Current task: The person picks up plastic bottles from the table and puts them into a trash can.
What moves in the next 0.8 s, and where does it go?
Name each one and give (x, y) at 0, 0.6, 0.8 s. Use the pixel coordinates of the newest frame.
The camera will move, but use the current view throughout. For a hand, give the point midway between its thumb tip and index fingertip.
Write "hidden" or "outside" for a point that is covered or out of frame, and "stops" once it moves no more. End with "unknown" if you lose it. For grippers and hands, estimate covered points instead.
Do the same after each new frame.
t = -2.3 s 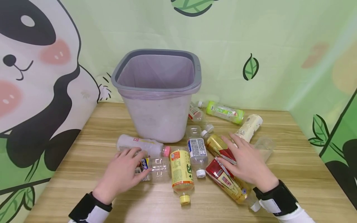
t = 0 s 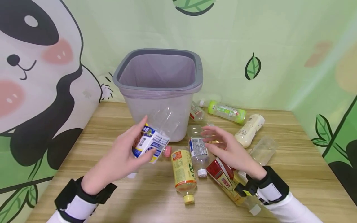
clear bottle with blue and yellow label: (153, 141) (150, 68) (152, 53)
left hand: (152, 132) (143, 62) (147, 47)
right hand: (200, 135) (195, 125) (193, 125)

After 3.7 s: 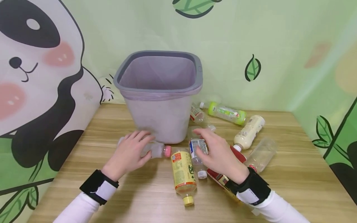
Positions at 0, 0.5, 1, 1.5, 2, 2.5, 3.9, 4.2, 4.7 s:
white bottle with pink cap: (152, 149) (152, 149) (147, 153) (147, 154) (145, 155) (142, 156) (148, 121) (153, 87) (168, 54)
left hand: (153, 141) (147, 143) (147, 144) (146, 146) (145, 147) (145, 148) (155, 113) (156, 89) (163, 63)
right hand: (191, 136) (184, 136) (180, 136) (178, 137) (176, 138) (182, 135) (186, 124) stops

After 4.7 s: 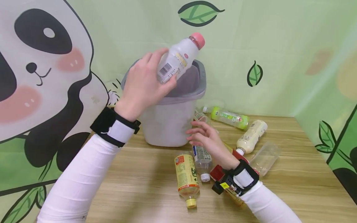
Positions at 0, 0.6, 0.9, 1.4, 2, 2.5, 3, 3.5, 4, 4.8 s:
white bottle with pink cap: (176, 61) (176, 70) (175, 79) hidden hidden hidden hidden hidden hidden hidden
bottle with red and gold label: (220, 177) (220, 177) (220, 177) (220, 177) (220, 177) (220, 177) (220, 177) (226, 181) (226, 182) (223, 166)
left hand: (169, 68) (169, 74) (170, 77) (173, 89) (180, 128) (186, 153) (190, 158) (192, 161) (192, 162) (189, 155)
right hand: (188, 127) (190, 128) (190, 128) (194, 133) (215, 143) (220, 160) (221, 171) (221, 176) (222, 179) (219, 165)

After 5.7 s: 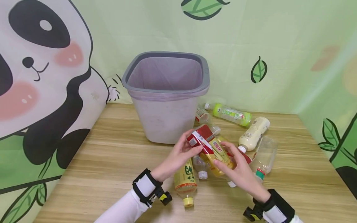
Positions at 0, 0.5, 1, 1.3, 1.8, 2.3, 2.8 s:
bottle with red and gold label: (213, 152) (206, 149) (199, 142) (198, 141) (191, 133) (183, 97) (175, 44)
left hand: (194, 136) (189, 132) (191, 132) (195, 136) (190, 132) (178, 102) (170, 53)
right hand: (212, 149) (208, 152) (205, 153) (203, 153) (206, 151) (206, 144) (206, 138)

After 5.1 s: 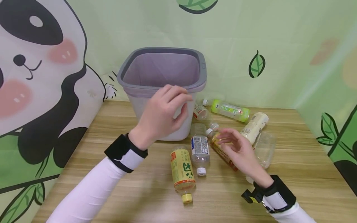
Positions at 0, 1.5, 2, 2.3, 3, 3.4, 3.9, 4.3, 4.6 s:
yellow-label bottle with yellow cap: (182, 172) (182, 172) (185, 172) (188, 174) (188, 177) (188, 176) (189, 164) (192, 154) (195, 147)
left hand: (186, 102) (180, 159) (180, 166) (182, 168) (179, 168) (178, 167) (175, 154) (176, 138) (178, 135)
right hand: (214, 137) (204, 149) (201, 151) (201, 152) (199, 159) (196, 162) (193, 160) (194, 156) (197, 150)

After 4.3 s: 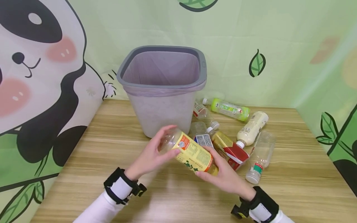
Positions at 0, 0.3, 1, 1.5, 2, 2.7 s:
yellow-label bottle with yellow cap: (192, 153) (195, 146) (191, 141) (184, 139) (178, 117) (174, 53)
left hand: (176, 137) (178, 134) (187, 136) (180, 133) (174, 116) (169, 59)
right hand: (194, 155) (197, 149) (196, 149) (199, 153) (202, 144) (202, 134)

